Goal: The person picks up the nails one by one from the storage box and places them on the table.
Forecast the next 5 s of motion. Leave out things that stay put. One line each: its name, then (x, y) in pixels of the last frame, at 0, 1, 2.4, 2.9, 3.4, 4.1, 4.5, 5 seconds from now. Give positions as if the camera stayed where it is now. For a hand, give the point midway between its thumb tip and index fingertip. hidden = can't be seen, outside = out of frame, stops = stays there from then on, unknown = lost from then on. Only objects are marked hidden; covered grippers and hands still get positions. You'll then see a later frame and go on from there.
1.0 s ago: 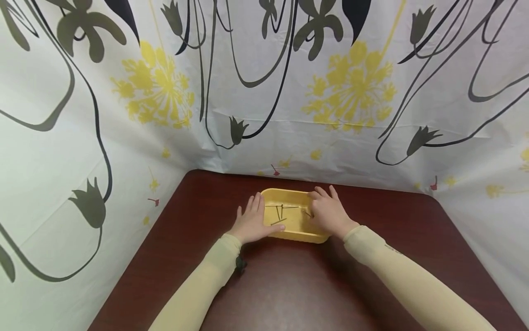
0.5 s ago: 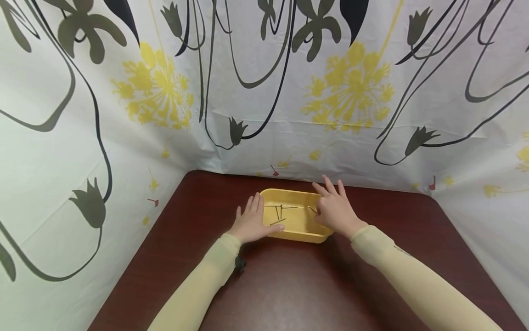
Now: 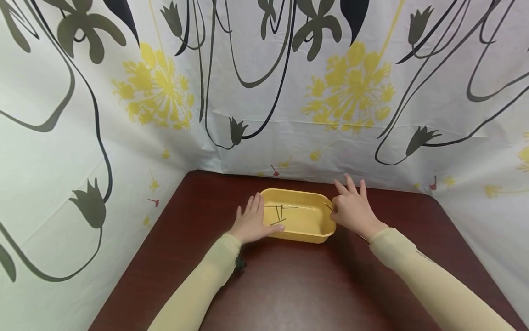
thin dark metal nail: (329, 207) (360, 228) (360, 234) stops
right hand: (341, 216) (373, 236) (370, 237) (354, 218) (332, 207) (308, 207) (298, 210) (295, 211)

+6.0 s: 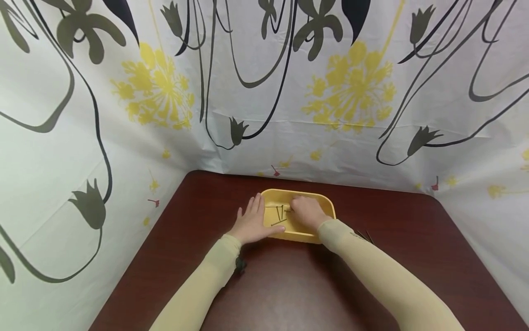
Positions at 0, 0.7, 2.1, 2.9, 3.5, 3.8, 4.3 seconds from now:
thin dark metal nail: (288, 211) (292, 215) (318, 216) (338, 211) (346, 222) (350, 229) (350, 233)
right hand: (297, 212) (299, 216) (325, 218) (345, 213) (357, 228) (359, 235) (360, 237)

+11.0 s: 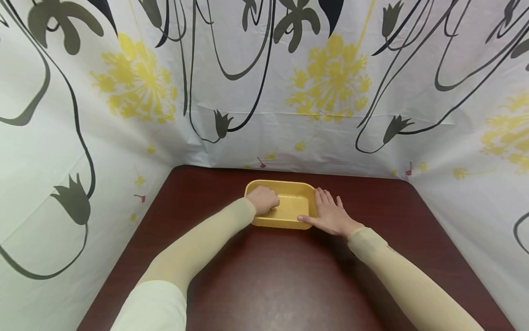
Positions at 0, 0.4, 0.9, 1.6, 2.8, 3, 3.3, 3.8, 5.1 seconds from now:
thin dark metal nail: hidden hidden hidden hidden (263, 194) (256, 191) (247, 189) (232, 195) hidden
left hand: (275, 206) (272, 208) (271, 209) (273, 206) (263, 194) (257, 189) (248, 187) (232, 195) (218, 208)

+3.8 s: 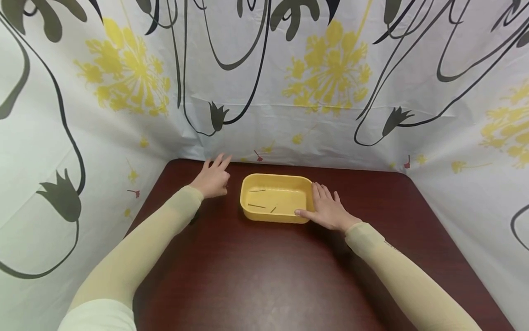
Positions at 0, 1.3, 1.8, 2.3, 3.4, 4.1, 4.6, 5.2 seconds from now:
thin dark metal nail: (228, 189) hidden hidden hidden hidden hidden (205, 202) (205, 202)
left hand: (228, 189) (215, 202) (215, 201) (228, 186) (263, 186) (265, 201) (263, 205) (265, 208)

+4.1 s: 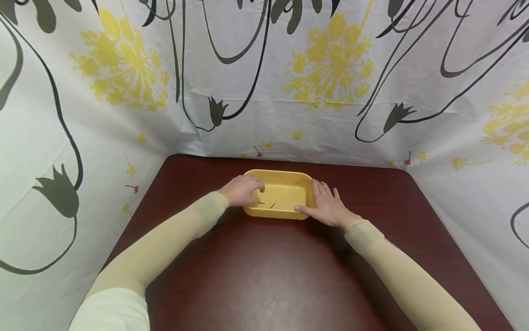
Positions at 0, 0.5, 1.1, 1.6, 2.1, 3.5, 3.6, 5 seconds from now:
thin dark metal nail: (260, 202) (260, 202) (260, 203) (261, 205) (261, 204) (261, 186) (260, 185) (221, 192)
left hand: (265, 197) (262, 201) (264, 204) (261, 201) (262, 200) (260, 188) (259, 187) (223, 196)

